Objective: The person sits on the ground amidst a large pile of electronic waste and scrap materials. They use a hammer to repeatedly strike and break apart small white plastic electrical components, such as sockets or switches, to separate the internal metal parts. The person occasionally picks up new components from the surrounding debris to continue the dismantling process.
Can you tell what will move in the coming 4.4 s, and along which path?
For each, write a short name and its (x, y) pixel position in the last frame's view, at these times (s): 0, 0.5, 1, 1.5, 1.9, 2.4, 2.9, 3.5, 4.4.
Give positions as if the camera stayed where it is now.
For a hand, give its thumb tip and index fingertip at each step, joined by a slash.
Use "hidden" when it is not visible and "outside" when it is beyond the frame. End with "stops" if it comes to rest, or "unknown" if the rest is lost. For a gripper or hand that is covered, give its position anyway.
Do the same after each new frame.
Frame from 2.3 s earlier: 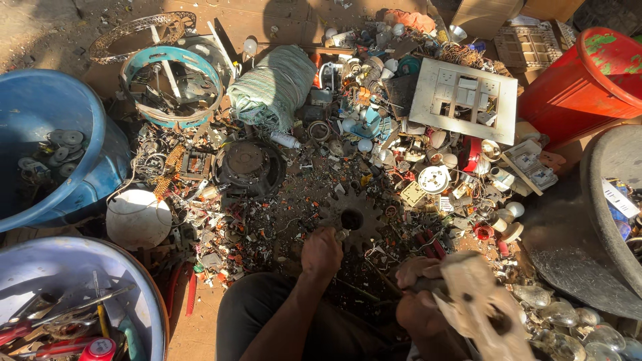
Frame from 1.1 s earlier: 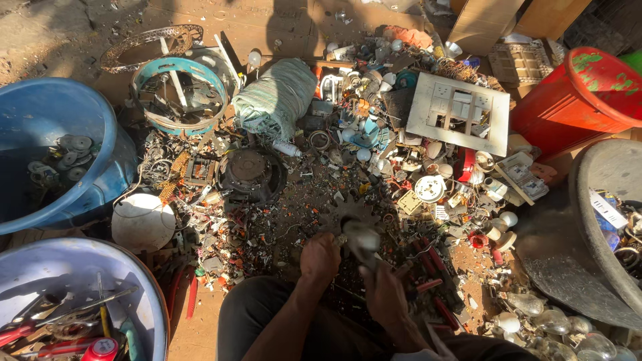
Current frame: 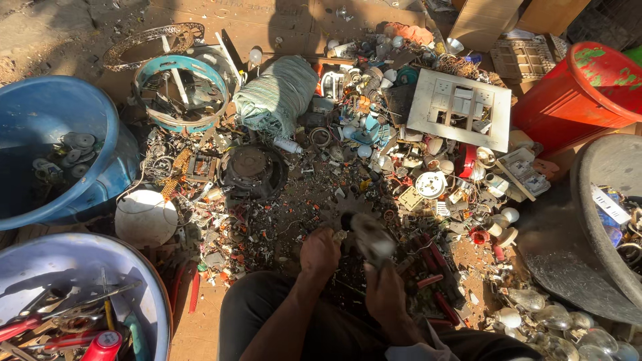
metal-headed hammer: (373, 249) (398, 247) (395, 247) (387, 247) (366, 248) (398, 263) (388, 273) (382, 289) (384, 258)
left hand: (338, 240)/(331, 242) (334, 242)/(334, 232) (336, 245)/(333, 239) (336, 245)/(333, 237) (342, 243)/(335, 250) (338, 239)/(337, 231) (330, 233)/(329, 222) (332, 227)/(339, 230) (335, 229)/(329, 238)
right hand: (373, 262)/(376, 266) (390, 266)/(385, 263) (388, 266)/(384, 264) (389, 257)/(386, 276) (366, 263)/(374, 271) (387, 266)/(382, 277) (370, 287)/(384, 293) (371, 268)/(379, 253) (370, 281)/(389, 260)

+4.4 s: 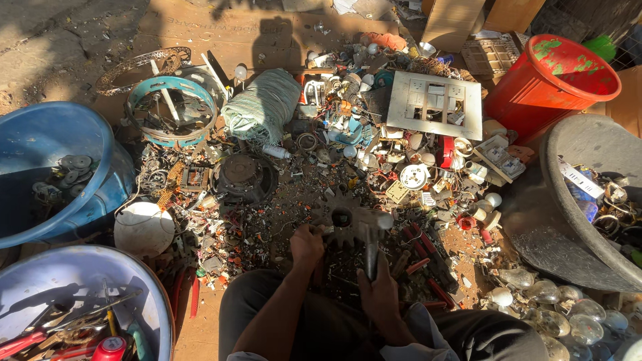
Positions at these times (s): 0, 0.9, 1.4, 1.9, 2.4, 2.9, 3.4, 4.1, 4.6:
metal-headed hammer: (371, 249) (364, 288) (361, 295) stops
small metal and plastic electrical component: (325, 230) (332, 230) (357, 253) (354, 239) (352, 225) (356, 265) (357, 265) (358, 265) (363, 255)
left hand: (324, 227)/(319, 236) (327, 229)/(327, 218) (350, 248)/(355, 236) (344, 219)/(337, 220) (347, 225)/(347, 232) (352, 259)/(363, 262) (355, 260)/(364, 260) (356, 260)/(363, 257) (353, 255)/(360, 251)
right hand: (360, 272)/(377, 250) (357, 307)/(362, 306) (362, 259)/(363, 245) (420, 246)/(418, 236) (375, 246)/(374, 236) (367, 271)/(362, 266) (365, 269)/(362, 267) (360, 271)/(362, 260) (370, 260)/(368, 252)

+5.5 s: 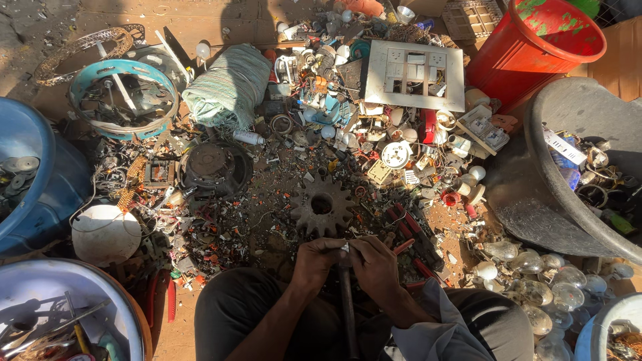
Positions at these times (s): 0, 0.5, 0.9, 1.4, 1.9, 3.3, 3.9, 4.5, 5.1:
small metal and plastic electrical component: (345, 248) (343, 246) (343, 249) (338, 240) (343, 232) (342, 239) (349, 244) (343, 239) (342, 241)
left hand: (344, 252)/(346, 245) (343, 251)/(346, 242) (342, 254)/(346, 247) (335, 243)/(339, 237) (340, 247)/(337, 226) (332, 237)/(338, 231) (339, 242)/(345, 239) (332, 236)/(341, 233) (337, 240)/(341, 237)
right hand: (350, 248)/(352, 243) (348, 248)/(351, 242) (345, 251)/(351, 246) (359, 251)/(365, 248) (351, 247)/(350, 235) (350, 246)/(349, 236) (349, 247)/(354, 245) (346, 249)/(347, 231) (344, 251)/(349, 240)

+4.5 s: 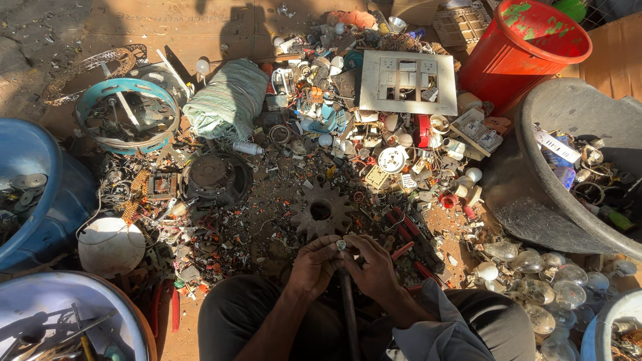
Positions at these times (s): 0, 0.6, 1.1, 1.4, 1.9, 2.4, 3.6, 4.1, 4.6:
round white plastic socket plate: (391, 160) (391, 160) (391, 160) (391, 160) (337, 217) (326, 258) (342, 238) (331, 243) (331, 247)
left hand: (330, 242)/(339, 239) (335, 245)/(340, 242) (335, 243)/(334, 238) (340, 249)/(335, 241) (317, 225)/(325, 220) (304, 230)/(335, 229) (328, 239)/(334, 236) (316, 232)/(332, 230) (320, 235)/(334, 233)
right hand: (344, 254)/(345, 237) (342, 257)/(347, 245) (477, 192)/(466, 189) (400, 175)/(405, 165) (353, 220)/(358, 214) (354, 268)/(357, 251) (348, 254)/(347, 237) (362, 243)/(365, 230) (350, 249)/(346, 248)

